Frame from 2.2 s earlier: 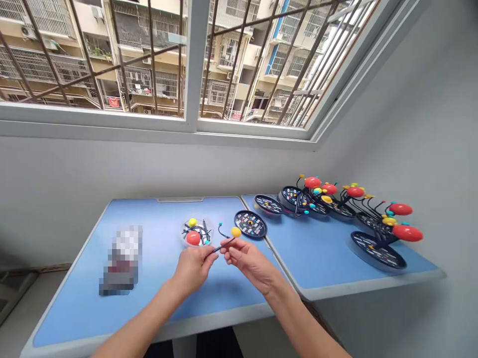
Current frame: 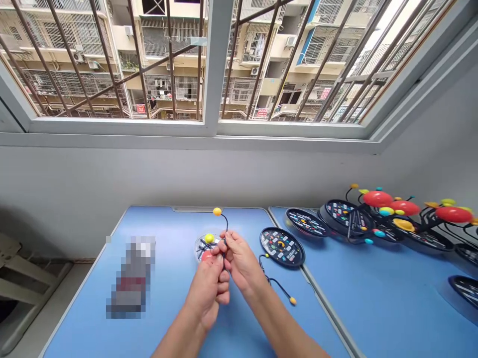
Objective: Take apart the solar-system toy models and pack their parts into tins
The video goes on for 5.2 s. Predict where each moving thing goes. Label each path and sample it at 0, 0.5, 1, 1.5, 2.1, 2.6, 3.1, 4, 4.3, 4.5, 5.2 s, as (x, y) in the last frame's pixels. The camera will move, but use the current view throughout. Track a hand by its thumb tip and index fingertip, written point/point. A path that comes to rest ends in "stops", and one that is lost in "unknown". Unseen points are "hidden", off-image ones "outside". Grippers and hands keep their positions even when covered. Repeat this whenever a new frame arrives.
yellow-orange planet ball: (217, 211) (220, 212) (224, 231) (253, 217) (244, 226) (228, 232) (226, 239) (223, 250) stops
curved black rod: (226, 227) (222, 236) (220, 247) (244, 230) (236, 235) (229, 248) (233, 268) hidden hidden hidden hidden
black ring connector: hidden (221, 264) (221, 261) (213, 253) hidden hidden hidden hidden hidden hidden hidden
long curved black arm: (248, 257) (248, 257) (248, 257) (248, 257) (248, 257) (248, 257) (248, 257) (248, 257) (249, 259) (249, 253) (237, 290)
teal planet ball: (243, 241) (243, 241) (243, 241) (243, 241) (243, 241) (243, 241) (243, 241) (243, 241) (243, 241) (246, 235) (226, 266)
left hand: (228, 249)/(224, 265) (225, 250)/(226, 263) (235, 267)/(225, 275) (215, 242)/(215, 244) (222, 238)/(228, 234) (228, 236)/(234, 241) (225, 247)/(231, 258) (215, 243)/(221, 245) (231, 288)/(239, 293) (236, 297)/(245, 300) (239, 273)/(242, 286)
right hand: (223, 231)/(225, 237) (219, 233)/(220, 238) (216, 228)/(215, 242) (242, 220)/(238, 225) (233, 231)/(233, 237) (232, 240)/(229, 235) (263, 220)/(263, 224) (273, 246)/(269, 248) (256, 259)/(255, 263) (255, 258)/(253, 263) (229, 255)/(230, 260)

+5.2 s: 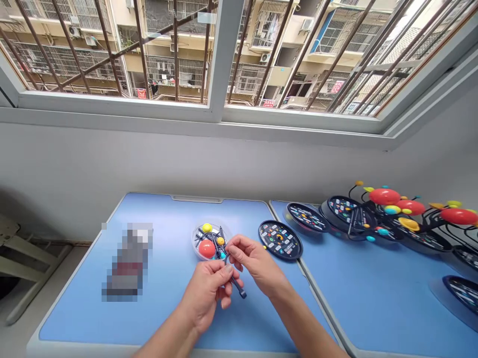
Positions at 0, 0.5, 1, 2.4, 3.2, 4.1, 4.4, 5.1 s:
long curved black arm: (234, 279) (224, 281) (201, 243) (227, 227) (244, 231) (237, 236) (273, 205) (233, 243)
left hand: (237, 263)/(239, 276) (223, 253)/(221, 264) (205, 228)/(205, 233) (227, 218)/(228, 215) (246, 243)/(244, 248) (235, 256)/(232, 277) (231, 261)/(232, 268) (231, 256)/(239, 269)
right hand: (227, 245)/(228, 249) (240, 237)/(243, 249) (224, 235)/(225, 235) (225, 230)/(227, 235) (239, 233)/(242, 235) (244, 224)/(245, 237) (273, 203)/(269, 215) (231, 240)/(227, 250)

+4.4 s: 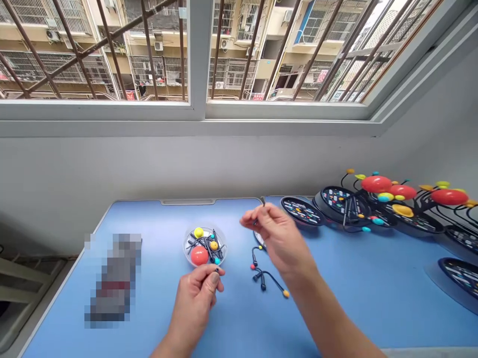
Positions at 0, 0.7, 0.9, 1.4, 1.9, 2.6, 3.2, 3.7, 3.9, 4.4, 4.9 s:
long curved black arm: (260, 211) (221, 256) (222, 256) (223, 263) (228, 266) (236, 276) (236, 287) (241, 301) (238, 300) (236, 304) (248, 267)
left hand: (222, 274)/(225, 279) (221, 269)/(231, 282) (222, 269)/(230, 283) (224, 273)/(229, 289) (223, 278)/(227, 296) (229, 290)/(236, 298) (233, 295)/(241, 311) (240, 304)/(247, 332) (238, 301)/(239, 335) (231, 306)/(238, 334) (217, 282)/(214, 258)
right hand: (261, 207)/(259, 220) (220, 250)/(217, 262) (220, 250)/(217, 262) (222, 257)/(221, 271) (222, 260)/(219, 275) (233, 273)/(234, 287) (234, 276)/(238, 299) (240, 292)/(245, 317) (239, 289)/(241, 313) (239, 297)/(234, 313) (253, 254)/(246, 268)

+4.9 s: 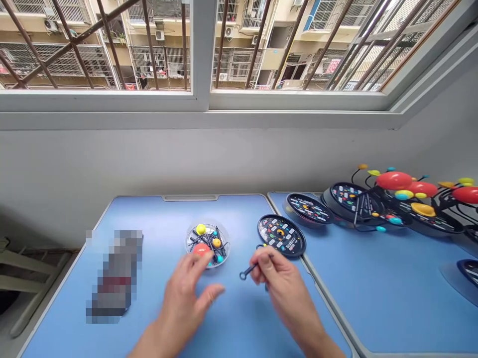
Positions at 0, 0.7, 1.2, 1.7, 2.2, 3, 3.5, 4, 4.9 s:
long curved black arm: (253, 266) (238, 225) (226, 228) (214, 226) (221, 229) hidden hidden hidden hidden
large red sun ball: (202, 251) (193, 229) (198, 241) (200, 246) (200, 247) stops
left hand: (220, 281)/(217, 256) (196, 234)/(191, 222) (198, 248)/(207, 234) (203, 251)/(209, 245) (211, 237)/(219, 245) (207, 228)/(210, 238) (216, 231)/(218, 237) (232, 295)/(243, 311) (235, 304)/(245, 310)
right hand: (259, 253)/(251, 267) (238, 212)/(236, 225) (224, 219)/(224, 227) (217, 224)/(215, 228) (230, 219)/(229, 226) (260, 249)/(260, 258) (274, 266)/(276, 272) (260, 256)/(258, 262) (265, 255)/(269, 263)

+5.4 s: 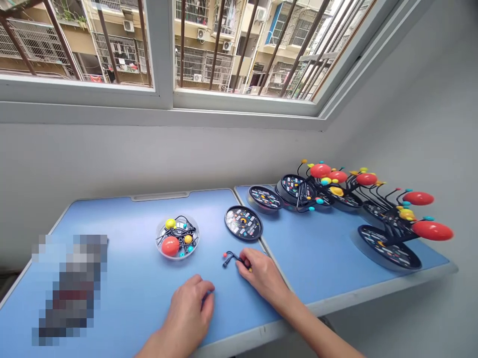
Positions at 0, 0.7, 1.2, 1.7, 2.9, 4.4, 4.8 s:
short black arm with small red planet: (226, 256) (189, 261) (154, 242) (154, 241) (148, 238) (102, 231) (128, 239)
short black arm with small yellow planet: hidden hidden hidden (179, 216) (184, 228) hidden hidden
short black ring connector: hidden hidden (156, 248) (159, 248) (148, 245) (100, 241) (107, 259)
left hand: (207, 294)/(218, 296) (188, 253)/(196, 257) (154, 236)/(162, 238) (159, 242)/(165, 236) (150, 239)/(156, 237) (99, 235)/(105, 227) (99, 254)/(106, 253)
right hand: (241, 261)/(241, 265) (197, 263)/(198, 267) (192, 230)/(188, 235) (191, 228)/(188, 228) (189, 234)/(195, 241) (176, 235)/(179, 239) (97, 250)/(110, 247)

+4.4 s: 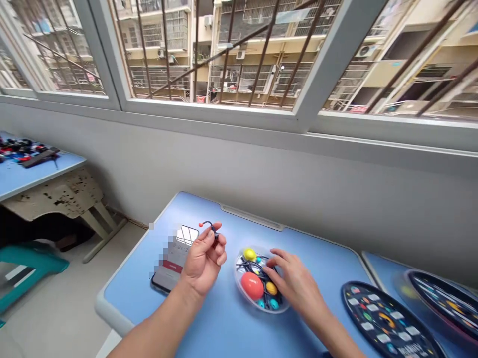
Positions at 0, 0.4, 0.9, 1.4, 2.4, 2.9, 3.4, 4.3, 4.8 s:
short black arm with small red planet: (207, 224) (232, 246) (198, 254) (182, 256) (283, 331) (354, 311) (308, 317) hidden hidden
short black ring connector: (215, 236) (226, 258) (186, 273) (160, 279) (248, 329) (299, 357) (295, 345) (289, 325) (251, 284)
left hand: (217, 231)/(219, 225) (224, 250)/(223, 251) (183, 278)/(187, 269) (167, 278)/(172, 278) outside (311, 347)/(310, 352) (337, 340)/outside (298, 306)/(280, 324) (254, 269)/(250, 287)
right hand: (267, 266)/(268, 271) (233, 250)/(231, 249) (182, 270)/(197, 278) (161, 273)/(177, 281) (283, 341)/outside (400, 327)/(383, 326) (320, 325)/(295, 319) (333, 314)/(330, 321) (277, 266)/(272, 266)

